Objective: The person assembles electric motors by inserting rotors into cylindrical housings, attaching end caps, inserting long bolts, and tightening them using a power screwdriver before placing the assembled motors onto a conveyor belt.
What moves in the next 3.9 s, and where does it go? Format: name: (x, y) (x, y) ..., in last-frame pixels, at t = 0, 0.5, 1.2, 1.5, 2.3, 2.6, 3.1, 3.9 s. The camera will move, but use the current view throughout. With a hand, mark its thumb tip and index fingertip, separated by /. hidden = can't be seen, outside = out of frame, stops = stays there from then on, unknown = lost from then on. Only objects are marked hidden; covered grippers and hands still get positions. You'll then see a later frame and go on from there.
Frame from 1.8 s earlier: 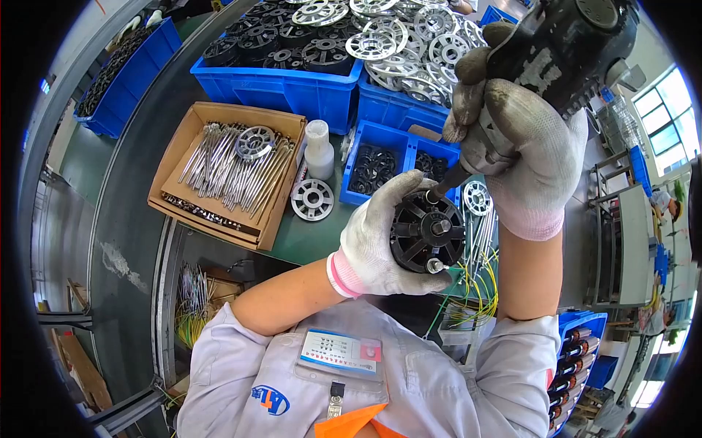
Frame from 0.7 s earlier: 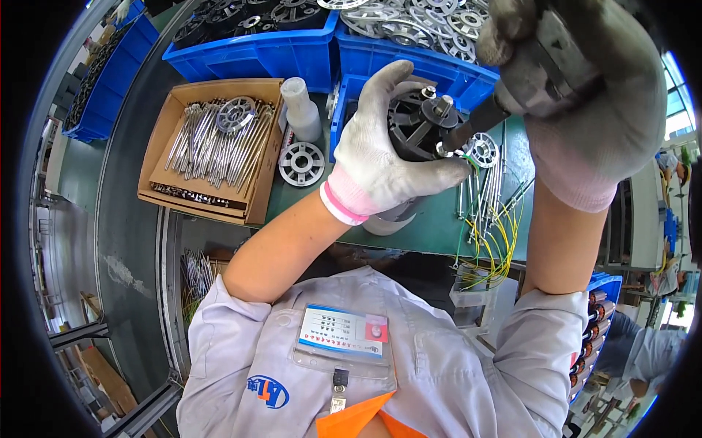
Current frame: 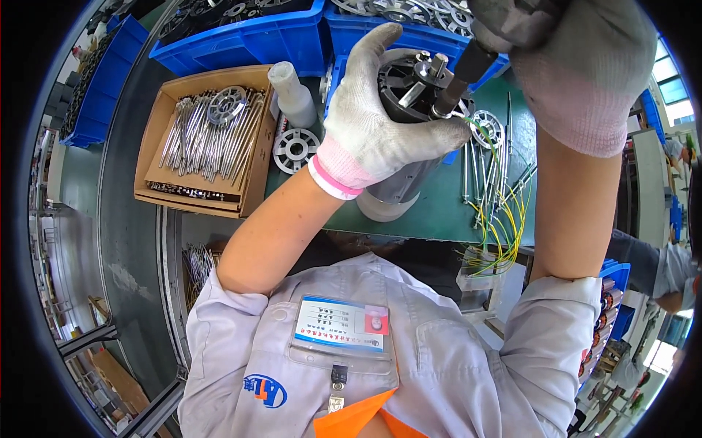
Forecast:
black power screwdriver: (516, 20) (474, 48) hidden hidden hidden (572, 31) outside outside
assembled gray motor: (408, 134) (409, 137) (397, 136) (394, 137) (409, 134) (413, 158) (422, 175) (423, 172)
left hand: (462, 138)/(384, 36) (455, 132)/(390, 21) (463, 72)/(420, 24) (459, 62)/(439, 31) (473, 92)/(407, 28) (448, 206)/(403, 89) (450, 225)/(409, 101) (451, 222)/(410, 103)
right hand: outside (572, 0)/outside (421, 108)/(405, 83) (411, 105)/(401, 73) unknown

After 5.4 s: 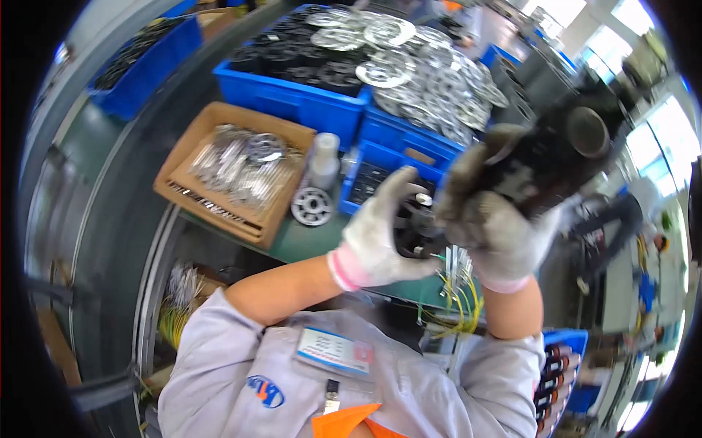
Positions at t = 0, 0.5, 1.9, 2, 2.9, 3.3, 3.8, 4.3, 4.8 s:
black power screwdriver: (543, 159) (505, 117) stops
assembled gray motor: (417, 228) (361, 229) (107, 283) (87, 306) stops
assembled gray motor: hidden (162, 433) (162, 433) (162, 433) (155, 427) (152, 426) (150, 425) (147, 424) (159, 436)
left hand: (431, 263)/(406, 166) (411, 207)/(382, 149) (123, 306)/(111, 296) (123, 322)/(113, 315) (171, 427)/outside (163, 421)/outside (144, 401)/(128, 412) (149, 416)/(132, 425) outside
right hand: (464, 197)/(486, 128) (482, 206)/(485, 198) (317, 244)/(309, 236) (317, 245)/(309, 237) (317, 236)/(308, 231) (317, 245)/(308, 239) (321, 252)/(312, 246) (321, 251)/(312, 244) (325, 240)/(316, 234)

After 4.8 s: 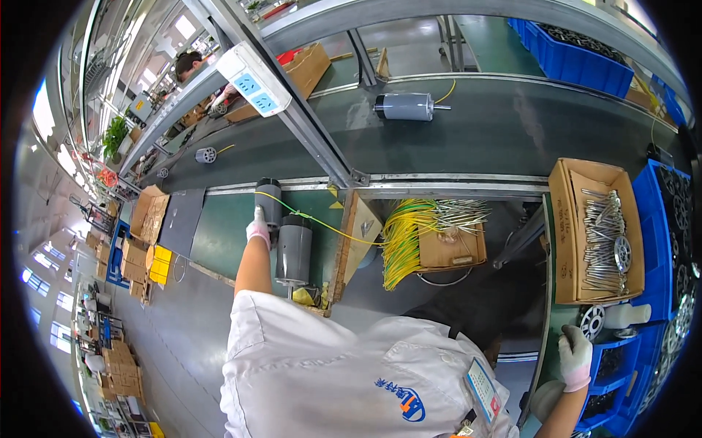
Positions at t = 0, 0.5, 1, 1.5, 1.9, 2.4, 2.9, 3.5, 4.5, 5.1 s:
assembled gray motor: (269, 203) (263, 188) (268, 171) (280, 155) (294, 136) (327, 97) stops
silver end cap: (622, 253) (622, 253) (622, 253) (622, 253) (622, 253) (622, 253) (617, 248) (585, 325) (555, 400) (555, 409)
left hand: (259, 205)/(260, 223) (282, 183)/(269, 191) (283, 180)/(263, 171) (229, 136)/(214, 130) (541, 341)/(555, 345) (552, 376)/(567, 374) (608, 261)/(627, 229) (562, 340)/(605, 312) (527, 406)/(582, 383) (529, 412)/(579, 402)
right hand: (563, 339)/(565, 328) (568, 342)/(568, 333) (569, 339)/(571, 331) (551, 388)/(570, 373) (542, 391)/(561, 383) (557, 423)/(576, 417) (541, 385)/(568, 377) (485, 418)/(499, 415) outside unknown

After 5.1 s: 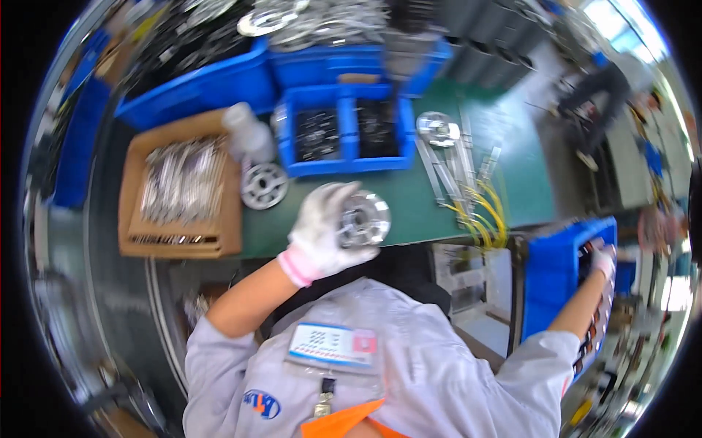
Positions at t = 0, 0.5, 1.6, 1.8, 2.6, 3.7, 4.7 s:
silver end cap: (362, 220) (352, 222) (348, 227) (340, 222) hidden (357, 206) (366, 185)
copper-wound rotor: hidden (641, 240) (383, 204) (377, 203) (355, 195) (376, 177) (383, 155)
white plastic guide sleeve: (249, 131) (249, 131) (249, 131) (249, 131) (389, 149) (417, 117) (417, 97)
left hand: (368, 252)/(354, 184) (364, 251)/(343, 184) (374, 247)/(333, 176) (364, 248)/(320, 167) (374, 210)/(361, 106) (222, 364)/(202, 357) outside
right hand: (593, 249)/(600, 252) (640, 249)/(635, 231) (353, 228)/(370, 166) (349, 229)/(367, 166) (319, 227)/(352, 149) (351, 200)/(356, 164) (359, 175)/(372, 142)

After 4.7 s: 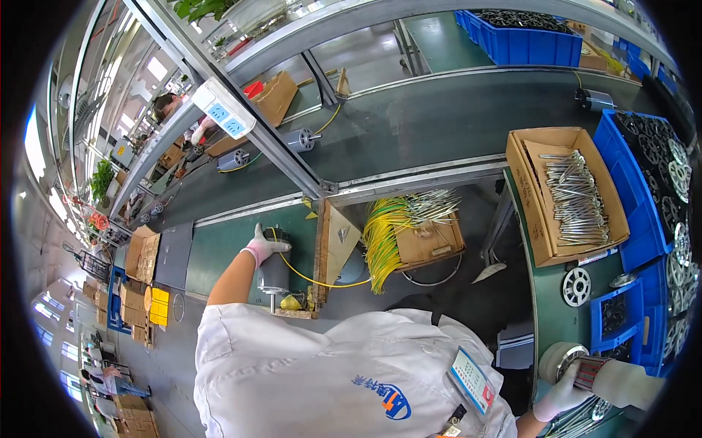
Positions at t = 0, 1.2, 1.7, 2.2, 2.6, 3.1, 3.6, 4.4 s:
assembled gray motor: (274, 263) (409, 125) (445, 116) (424, 110) stops
silver end cap: (570, 367) (561, 364) (559, 368) (556, 357) (559, 362) (562, 370) (567, 378) (621, 401)
copper-wound rotor: (592, 374) (569, 370) (565, 381) (555, 364) hidden hidden hidden hidden
white plastic guide sleeve: (631, 385) (604, 387) (589, 418) (568, 400) (593, 375) (583, 370) (597, 352) hidden
left hand: (290, 246)/(256, 225) (409, 112)/(376, 85) (430, 109)/(408, 89) (543, 212)/(547, 166) (560, 394)/(613, 367) (559, 393)/(599, 365) (560, 387)/(598, 357) unknown
right hand: (580, 360)/(601, 363) (556, 363)/(583, 357) (549, 369)/(579, 365) (544, 353)/(564, 349) unknown

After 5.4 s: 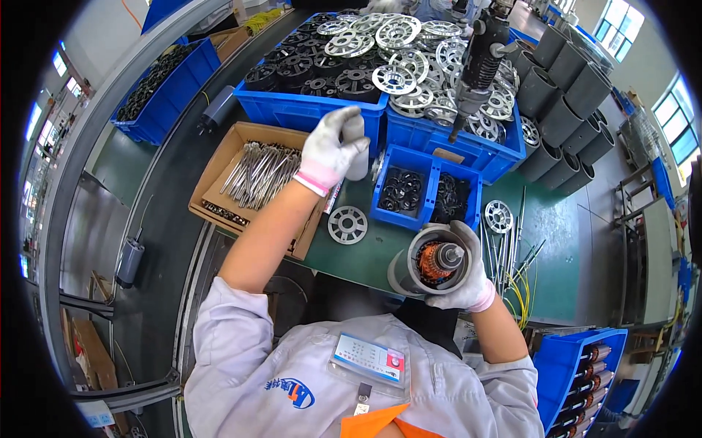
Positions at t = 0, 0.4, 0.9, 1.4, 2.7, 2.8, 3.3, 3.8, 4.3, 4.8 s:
copper-wound rotor: (439, 261) (440, 252) (436, 263) (442, 251) (449, 242) stops
gray cylindrical housing: (430, 264) (432, 261) (421, 282) (423, 279) (437, 252) stops
black end cap: hidden hidden hidden hidden hidden hidden (292, 71) (372, 202) (379, 223) (390, 225)
small black washer: hidden hidden hidden hidden hidden hidden hidden (487, 233) (467, 235) (458, 239)
left hand: (365, 143)/(354, 110) (372, 215)/(366, 159) (400, 292)/(403, 250) (404, 283)/(411, 251) (381, 183)/(363, 129) (367, 153)/(348, 107) (319, 76)/(295, 55) (384, 237)/(367, 172) (386, 283)/(370, 183) (396, 293)/(385, 189)
right hand: (426, 309)/(452, 220) (420, 318)/(463, 225) (405, 310)/(449, 235) (412, 311)/(437, 242) (448, 203)/(450, 196) (446, 206)/(448, 198) (468, 203)/(468, 194) (493, 242)/(496, 232) (478, 255)/(475, 239) (453, 259)/(464, 223)

